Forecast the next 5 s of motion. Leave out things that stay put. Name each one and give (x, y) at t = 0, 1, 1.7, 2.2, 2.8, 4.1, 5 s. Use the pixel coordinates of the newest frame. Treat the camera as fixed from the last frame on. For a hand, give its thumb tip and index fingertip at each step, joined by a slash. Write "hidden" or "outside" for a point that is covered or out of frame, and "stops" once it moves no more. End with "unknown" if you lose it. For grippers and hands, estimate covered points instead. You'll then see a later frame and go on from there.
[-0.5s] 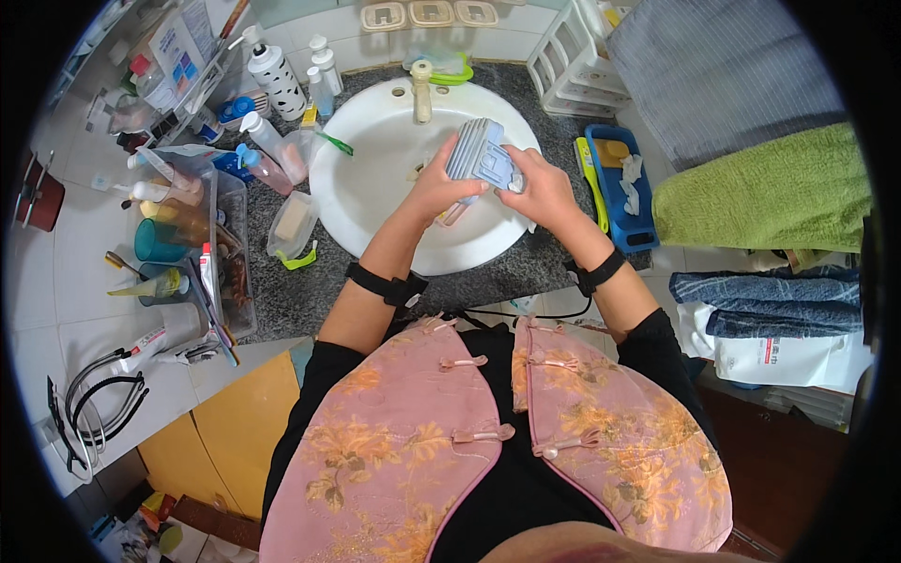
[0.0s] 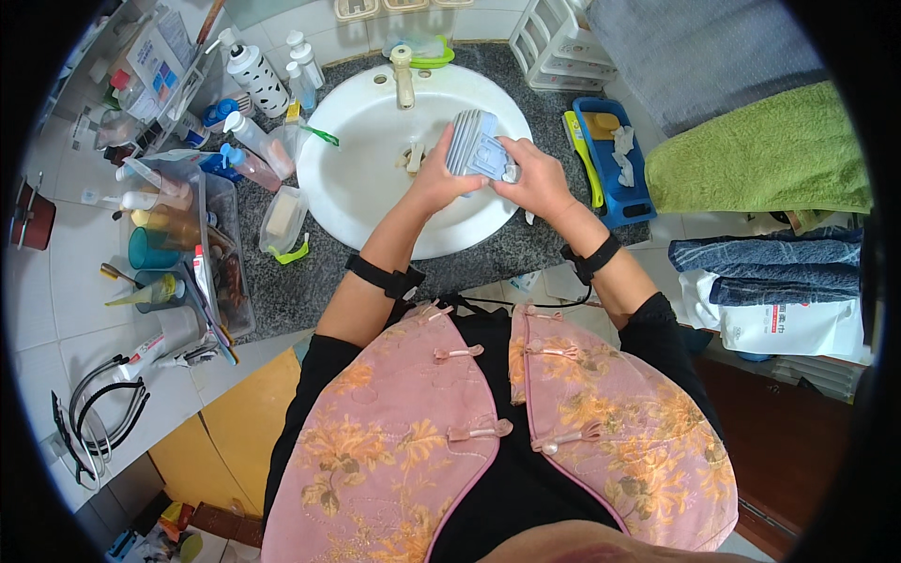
blue slotted soap dish: (479, 146) (468, 144) (447, 145) (451, 152) (460, 154) (424, 188) (397, 134)
crumpled white tissue: (510, 170) (504, 166) (469, 142) (448, 129) (460, 117) (403, 162) (399, 168)
left hand: (484, 182)/(449, 126) (470, 174)/(442, 131) (449, 162)/(445, 133) (464, 163)/(453, 128) (464, 180)/(461, 152) (431, 173)/(425, 151) (358, 126)/(378, 119)
right hand: (498, 181)/(500, 138) (494, 178)/(493, 136) (490, 152)/(477, 128) (464, 135)/(452, 111) (470, 118)/(455, 114) (416, 153)/(397, 136) (413, 189)/(386, 179)

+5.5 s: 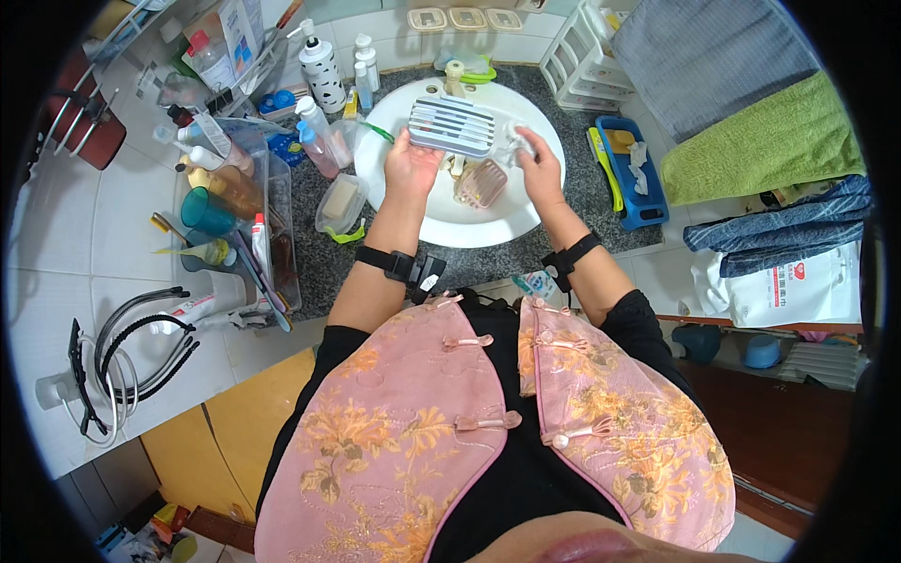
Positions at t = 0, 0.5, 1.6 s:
blue slotted soap dish: (452, 127) (461, 147) (456, 143)
crumpled white tissue: (515, 142) (506, 130) (492, 124)
left hand: (401, 129)/(416, 117) (428, 136)/(442, 129) (457, 153)/(451, 134)
right hand: (519, 151)/(514, 129) (502, 138)/(499, 126) (498, 138)/(495, 122)

